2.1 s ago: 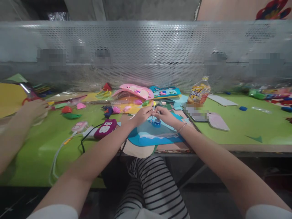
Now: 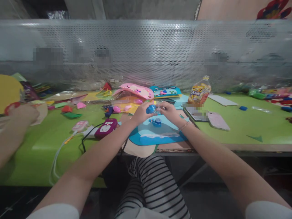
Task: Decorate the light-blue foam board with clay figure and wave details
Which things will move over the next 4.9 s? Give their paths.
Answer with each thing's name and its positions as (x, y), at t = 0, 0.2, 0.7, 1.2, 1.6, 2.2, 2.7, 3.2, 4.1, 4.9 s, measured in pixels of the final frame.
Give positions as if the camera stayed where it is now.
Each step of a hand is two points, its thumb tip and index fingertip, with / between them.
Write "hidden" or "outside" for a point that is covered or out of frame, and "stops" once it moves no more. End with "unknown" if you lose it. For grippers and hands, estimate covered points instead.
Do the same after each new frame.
blue clay in clear plastic bag: (151, 109) (151, 111) (150, 110) (151, 111) (149, 108) (149, 108) (151, 108) (152, 116) (152, 117) (153, 120)
left hand: (157, 115)/(154, 105) (157, 116)/(155, 110) (156, 114)/(153, 110) (159, 116)/(154, 112) (155, 111)/(151, 109) (155, 110)/(151, 108) (157, 111)/(153, 109) (155, 108)/(155, 114) (153, 108)/(153, 110) (156, 110)/(155, 114)
right hand: (158, 109)/(155, 108) (157, 111)/(155, 112) (161, 106)/(161, 107) (157, 111)/(155, 112) (168, 99)/(171, 103) (165, 104)/(165, 101) (162, 108)/(159, 105) (156, 109)/(159, 112) (156, 110)/(158, 112) (155, 111)/(158, 114)

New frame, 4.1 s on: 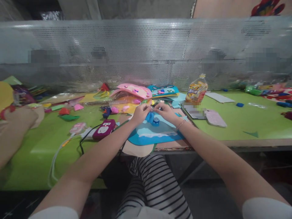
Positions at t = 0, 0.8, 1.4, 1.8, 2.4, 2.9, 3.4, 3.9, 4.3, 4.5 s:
blue clay in clear plastic bag: (150, 117) (151, 119) (151, 116) (155, 109) stops
right hand: (153, 109)/(155, 111) (153, 111)/(155, 114) (154, 108)/(158, 114) (161, 104)/(163, 107) (154, 110)/(152, 109) (159, 102)/(159, 104) (153, 109)/(152, 110) (158, 103)/(157, 100) (153, 111)/(151, 110) (152, 112)/(151, 113)

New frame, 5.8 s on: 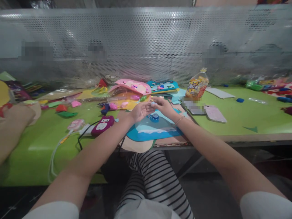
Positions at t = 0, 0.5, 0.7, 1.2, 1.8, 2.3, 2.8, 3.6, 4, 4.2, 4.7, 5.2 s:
left hand: (150, 103)/(155, 104) (152, 105)/(156, 107) (152, 104)/(155, 107) (158, 107)/(158, 109) (148, 100)/(150, 104) (155, 103)/(157, 108) (154, 103)/(156, 107) (148, 100)/(153, 102) (151, 103)/(156, 105) (151, 101)/(158, 107) (147, 97)/(155, 103) (148, 98)/(157, 106)
right hand: (152, 105)/(150, 99) (151, 105)/(157, 110) (156, 99)/(155, 104) (153, 107)/(151, 109) (156, 102)/(153, 100) (151, 109)/(148, 108) (152, 112)/(148, 104) (156, 101)/(156, 100) (152, 108)/(151, 106) (152, 105)/(154, 108) (152, 107)/(150, 102) (153, 100)/(155, 105)

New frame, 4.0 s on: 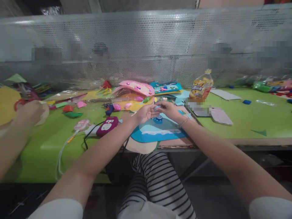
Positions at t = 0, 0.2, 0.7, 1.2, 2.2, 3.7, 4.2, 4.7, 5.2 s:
left hand: (154, 104)/(160, 106) (155, 102)/(161, 108) (151, 98)/(159, 104) (152, 99)/(160, 107) (150, 98)/(159, 107) (150, 98)/(162, 108) (146, 97)/(158, 103) (152, 99)/(157, 103) (154, 100)/(161, 103)
right hand: (156, 109)/(155, 107) (156, 106)/(158, 110) (155, 109)/(153, 103) (157, 101)/(159, 107) (159, 100)/(159, 107) (155, 106)/(161, 111) (157, 104)/(156, 99) (155, 108)/(152, 102) (158, 105)/(156, 102)

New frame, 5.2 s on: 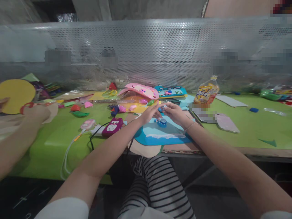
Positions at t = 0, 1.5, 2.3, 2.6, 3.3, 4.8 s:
left hand: (160, 103)/(166, 106) (161, 104)/(165, 112) (160, 105)/(161, 110) (161, 103)/(168, 111) (163, 109)/(163, 112) (158, 102)/(168, 113)
right hand: (163, 108)/(161, 106) (159, 111)/(157, 112) (168, 103)/(165, 99) (158, 114)/(156, 111) (159, 117)/(157, 104) (161, 109)/(160, 114)

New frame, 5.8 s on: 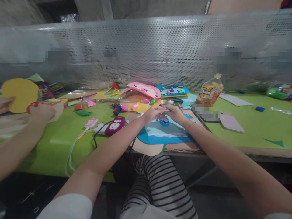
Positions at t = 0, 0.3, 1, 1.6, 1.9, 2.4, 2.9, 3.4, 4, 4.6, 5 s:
small light-blue clay piece: (166, 109) (159, 105) (156, 109) hidden hidden hidden hidden hidden hidden hidden hidden
white clay in clear plastic bag: hidden hidden hidden hidden hidden (143, 117) (145, 114) (158, 111) (160, 111) (161, 108) (162, 108)
left hand: (167, 109)/(168, 112) (159, 105)/(160, 102) (161, 113)/(162, 110) (158, 103)/(159, 108) (160, 106)/(160, 109) (142, 99)/(144, 97) (147, 116)/(145, 114) (159, 115)/(159, 111) (159, 115)/(162, 110) (164, 108)/(160, 111) (163, 108)/(160, 111)
right hand: (162, 112)/(158, 109) (162, 112)/(160, 103) (169, 107)/(167, 107) (165, 113)/(162, 108) (173, 108)/(170, 102) (172, 110)/(168, 104) (170, 110)/(166, 108) (161, 111)/(162, 114) stops

